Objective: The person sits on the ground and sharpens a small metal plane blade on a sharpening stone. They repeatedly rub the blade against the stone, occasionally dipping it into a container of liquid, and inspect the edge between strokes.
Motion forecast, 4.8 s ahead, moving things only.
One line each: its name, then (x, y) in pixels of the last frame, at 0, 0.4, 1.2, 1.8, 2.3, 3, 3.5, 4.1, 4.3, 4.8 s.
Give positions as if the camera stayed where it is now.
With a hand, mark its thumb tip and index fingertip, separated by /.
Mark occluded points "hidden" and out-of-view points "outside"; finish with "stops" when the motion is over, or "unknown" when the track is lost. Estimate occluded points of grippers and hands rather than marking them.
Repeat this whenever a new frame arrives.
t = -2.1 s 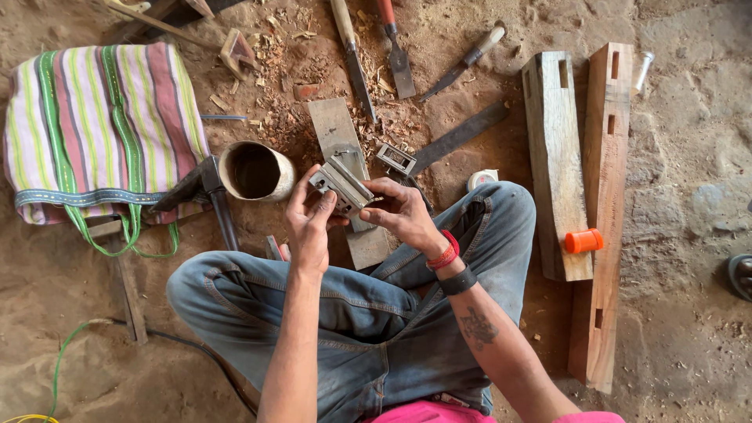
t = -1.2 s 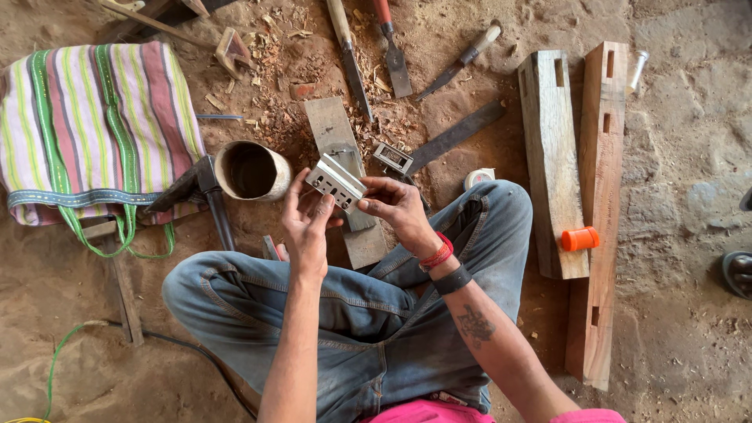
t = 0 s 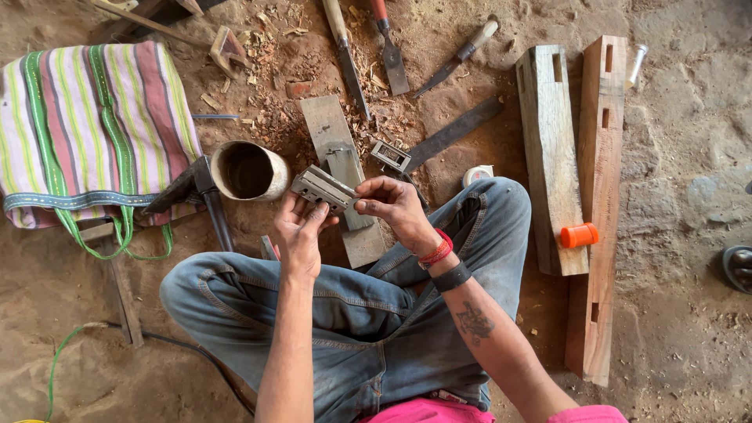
small metal plane blade in holder: (324, 189) (328, 191) (327, 189) (327, 190) (326, 190) (365, 192) (356, 193) (356, 200) (347, 175) (348, 170)
left hand: (325, 204)/(314, 182) (327, 205)/(318, 184) (328, 205)/(315, 183) (327, 206)/(313, 181) (326, 206)/(312, 181) (350, 195)/(361, 181) (342, 204)/(349, 183) (342, 202)/(346, 175) (336, 194)/(339, 163) (339, 192)/(341, 160)
right hand: (361, 203)/(359, 190) (355, 208)/(354, 194) (353, 206)/(360, 190) (352, 207)/(356, 188) (359, 200)/(359, 190) (379, 206)/(367, 174) (372, 207)/(356, 185) (368, 200)/(352, 182) (361, 186)/(347, 168) (364, 185)/(349, 166)

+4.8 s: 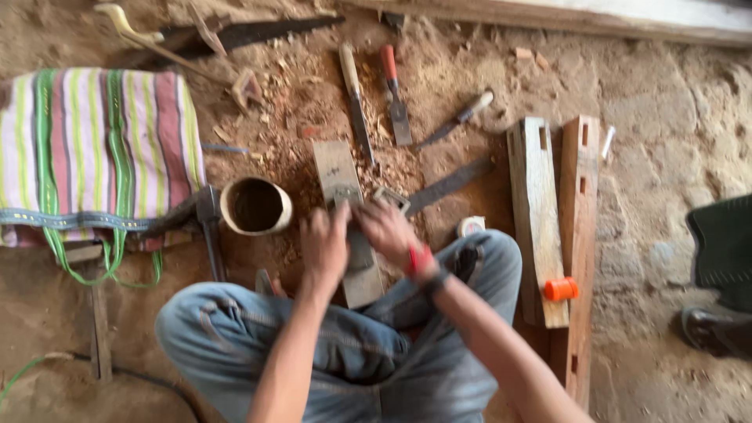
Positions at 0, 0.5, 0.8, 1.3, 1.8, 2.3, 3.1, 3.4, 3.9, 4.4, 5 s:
small metal plane blade in holder: (353, 216) (351, 218) (359, 248) (360, 245) (359, 242) (357, 242) (350, 205) (352, 250) (352, 249) (353, 240) (352, 239)
left hand: (340, 236)/(346, 206) (339, 236)/(346, 208) (342, 250)/(349, 225) (343, 245)/(351, 220) (345, 245)/(354, 221) (344, 250)/(353, 224) (338, 221)/(345, 195) (339, 261)/(345, 230) (338, 258)/(345, 231) (337, 245)/(345, 219) (370, 309)/(350, 250)
right hand: (367, 232)/(355, 213) (369, 231)/(354, 210) (376, 251)/(358, 229) (379, 250)/(361, 229) (380, 250)/(360, 225) (377, 249)/(360, 226) (369, 220)/(353, 201) (372, 253)/(353, 235) (373, 253)/(353, 232) stops

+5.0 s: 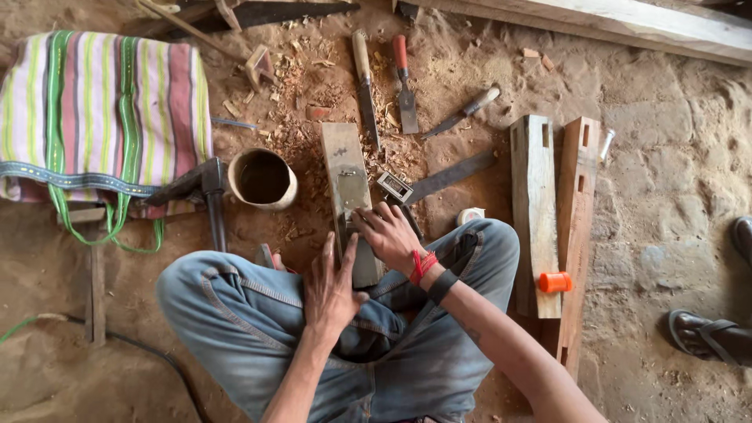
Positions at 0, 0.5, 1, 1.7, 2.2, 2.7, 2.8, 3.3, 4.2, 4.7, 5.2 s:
small metal plane blade in holder: (353, 223) (347, 186) (350, 215) (347, 186) (346, 183) (352, 204) (352, 204) (360, 218) (357, 183) (358, 182) (355, 196)
left hand: (366, 293)/(351, 232) (373, 245)/(341, 194) (337, 222)/(345, 201) (336, 197)/(341, 176) (340, 195)/(341, 171) (378, 249)/(348, 216) (379, 248)/(351, 214) (349, 237)/(353, 207) (344, 202)/(357, 176) (345, 201)/(355, 171) (341, 208)/(354, 186)
right hand: (369, 235)/(355, 211) (363, 193)/(347, 172) (366, 222)/(351, 204) (361, 201)/(348, 182) (364, 195)/(349, 176) (375, 218)/(361, 194) (376, 217)/(364, 192) (374, 233)/(361, 211) (375, 205)/(362, 184) (374, 205)/(365, 189) (371, 220)/(360, 198)

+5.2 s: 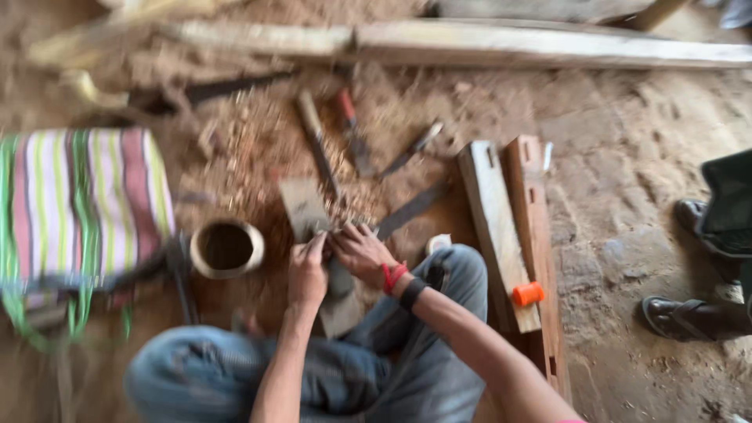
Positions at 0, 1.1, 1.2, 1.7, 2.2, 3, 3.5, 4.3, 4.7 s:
small metal plane blade in holder: (328, 244) (334, 278) (333, 271) (332, 269) (332, 270) (325, 241) (323, 244) (324, 251) (330, 277)
left hand: (316, 258)/(325, 235) (317, 283)/(327, 257) (317, 278)/(326, 253) (318, 279)/(324, 254) (316, 282)/(325, 257) (316, 258)/(321, 238) (314, 259)/(320, 237) (309, 267)/(317, 243) (316, 286)/(322, 260)
right hand: (347, 264)/(333, 245) (351, 283)/(335, 265) (350, 280)/(336, 262) (347, 278)/(333, 261) (347, 277)/(335, 262) (344, 258)/(329, 240) (340, 259)/(325, 239) (341, 266)/(328, 248) (342, 287)/(331, 266)

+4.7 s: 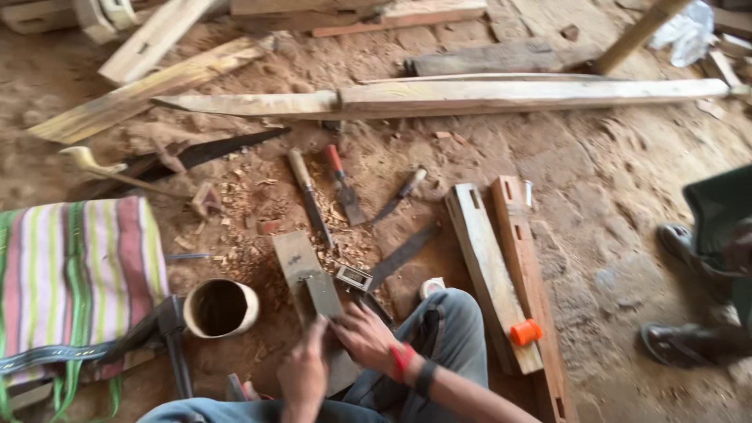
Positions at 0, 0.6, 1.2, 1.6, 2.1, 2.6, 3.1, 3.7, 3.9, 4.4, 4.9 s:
small metal plane blade in holder: (330, 330) (324, 314) (317, 292) (321, 300) (328, 328) (317, 332) (273, 352) (259, 322) (253, 309) (251, 311) (255, 303)
left hand: (317, 341)/(321, 314) (311, 326)/(319, 300) (305, 310)/(311, 285) (309, 317)/(315, 295) (311, 337)/(320, 310) (314, 314)/(320, 298) (285, 308)/(288, 290) (264, 321)/(261, 302) (255, 328)/(249, 302) (247, 338)/(245, 308) (251, 323)/(251, 300)
right hand: (343, 340)/(330, 319) (342, 325)/(328, 309) (333, 303)/(320, 289) (341, 320)/(328, 302) (345, 339)/(332, 321) (324, 346)/(314, 333) (277, 366)/(260, 342) (269, 349)/(257, 329) (263, 335)/(255, 317) (262, 338)/(253, 318) (266, 329)/(256, 308)

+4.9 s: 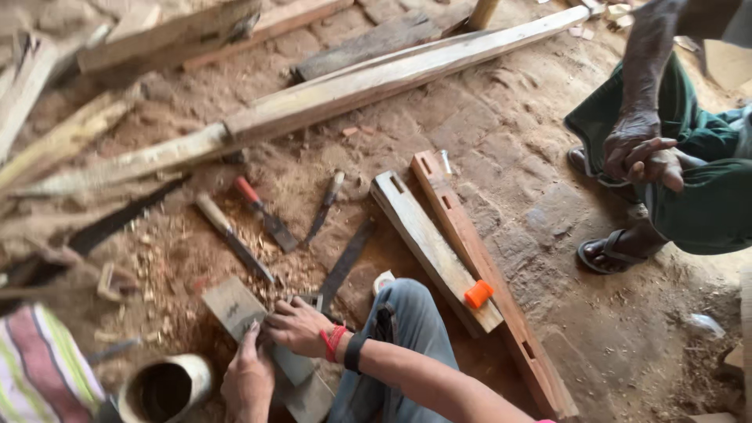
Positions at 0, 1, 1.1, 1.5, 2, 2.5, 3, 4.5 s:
small metal plane blade in holder: (263, 330) (270, 328) (282, 345) (267, 325) (270, 324) (266, 325) (270, 334) (279, 344)
left hand: (266, 348)/(259, 330) (269, 345)/(263, 325) (280, 362)/(272, 339) (267, 343)/(258, 320) (266, 345)/(261, 321) (263, 343)/(258, 321) (265, 354)/(259, 332) (271, 366)/(267, 337)
right hand: (281, 346)/(267, 333) (291, 337)/(278, 328) (306, 354)/(291, 346) (288, 334)/(273, 327) (287, 333)/(274, 325) (286, 331)/(268, 322) (288, 344)/(271, 334) (299, 351)/(286, 344)

